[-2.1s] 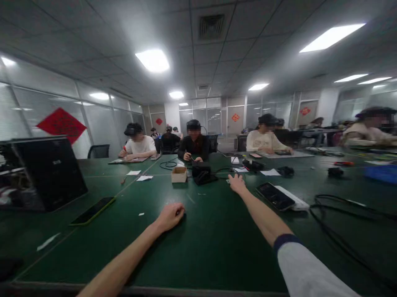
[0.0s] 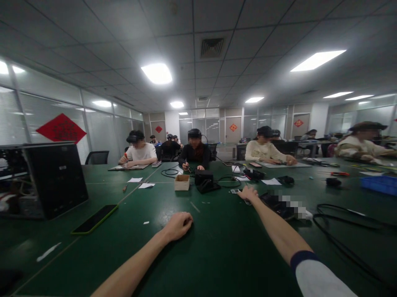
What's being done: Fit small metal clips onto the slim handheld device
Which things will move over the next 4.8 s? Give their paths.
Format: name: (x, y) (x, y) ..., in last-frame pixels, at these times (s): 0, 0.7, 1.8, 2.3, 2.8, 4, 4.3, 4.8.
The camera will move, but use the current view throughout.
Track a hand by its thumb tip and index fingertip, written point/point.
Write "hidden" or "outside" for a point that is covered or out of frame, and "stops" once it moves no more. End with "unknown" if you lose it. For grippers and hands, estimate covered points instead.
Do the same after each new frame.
slim white and black handheld device: (235, 191) (235, 191) (235, 191) (241, 193) (241, 193) (241, 192) (241, 192) (214, 206)

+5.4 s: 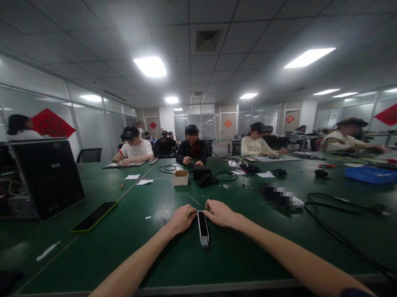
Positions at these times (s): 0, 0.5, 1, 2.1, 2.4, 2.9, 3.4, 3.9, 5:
pile of small metal clips: (225, 186) (225, 186) (225, 186) (219, 185) (218, 189) (218, 196) (219, 203) stops
right hand: (203, 214)/(207, 214) (206, 214)/(205, 215) (227, 183)/(233, 178) (220, 183)/(226, 184) (217, 186)/(221, 185) (216, 198)/(214, 196) (224, 187)/(229, 184) (215, 187)/(216, 185) (219, 185)/(217, 184)

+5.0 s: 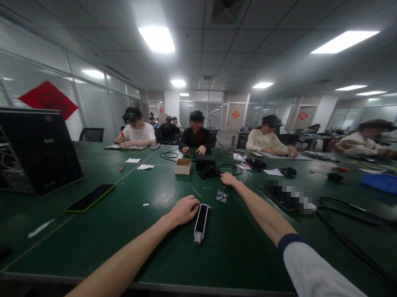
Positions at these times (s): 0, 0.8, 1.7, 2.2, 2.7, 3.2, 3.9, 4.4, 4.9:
right hand: (222, 178)/(220, 176) (224, 182)/(222, 181) (220, 188)/(218, 187) (232, 198)/(224, 197) (231, 198)/(229, 199) (229, 199)/(228, 198) (243, 189)/(250, 182) (249, 187)/(259, 183) (250, 189)/(260, 185)

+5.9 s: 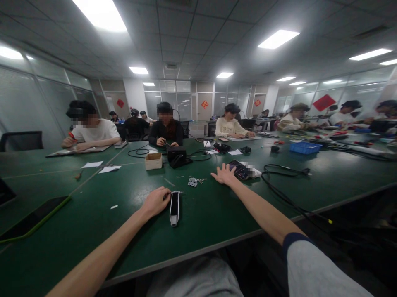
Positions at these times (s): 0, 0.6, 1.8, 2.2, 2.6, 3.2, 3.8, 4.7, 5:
right hand: (211, 173)/(218, 168) (215, 171)/(223, 167) (207, 180)/(204, 181) (207, 180)/(206, 181) (195, 185)/(195, 185) (182, 194)/(183, 194) stops

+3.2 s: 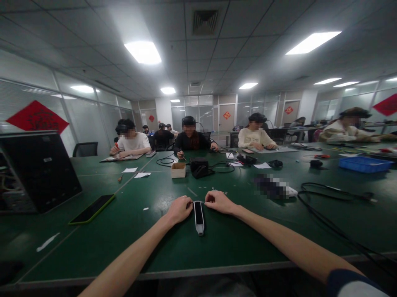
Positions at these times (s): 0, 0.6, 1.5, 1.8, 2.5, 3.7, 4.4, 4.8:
right hand: (206, 204)/(206, 204) (204, 204)/(206, 204) (205, 205)/(205, 204) (205, 206)/(205, 204) (205, 205)/(204, 204) (204, 205)/(204, 203) (218, 192)/(216, 191) (227, 194)/(225, 194)

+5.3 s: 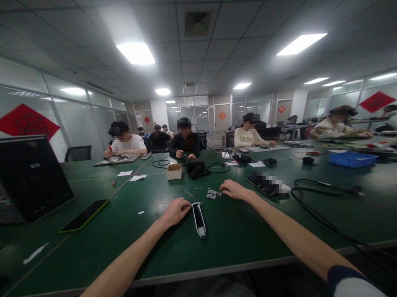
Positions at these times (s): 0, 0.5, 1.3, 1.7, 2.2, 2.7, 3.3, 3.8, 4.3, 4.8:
slim white and black handheld device: (198, 219) (198, 219) (198, 219) (198, 219) (198, 219) (197, 220) (185, 214) (177, 216) (171, 219) (173, 214)
small metal clip: (220, 194) (221, 188) (202, 202) (202, 203) (201, 202) (201, 203) (197, 200) (194, 208) (192, 209) (190, 203)
left hand: (190, 207)/(192, 208) (190, 207)/(192, 208) (190, 207)/(192, 209) (190, 207)/(192, 209) (189, 207)/(192, 209) (189, 207)/(191, 209) (188, 194)/(190, 198) (188, 200)/(188, 204) (186, 202)/(186, 206) (184, 199)/(185, 201)
right hand: (223, 192)/(221, 193) (222, 188)/(222, 190) (205, 203)/(204, 203) (204, 204)/(204, 203) (203, 203)/(202, 204) (202, 203)/(201, 203) (197, 200)/(199, 200) (201, 210)/(196, 216) (197, 213)/(192, 216) (191, 204)/(193, 203)

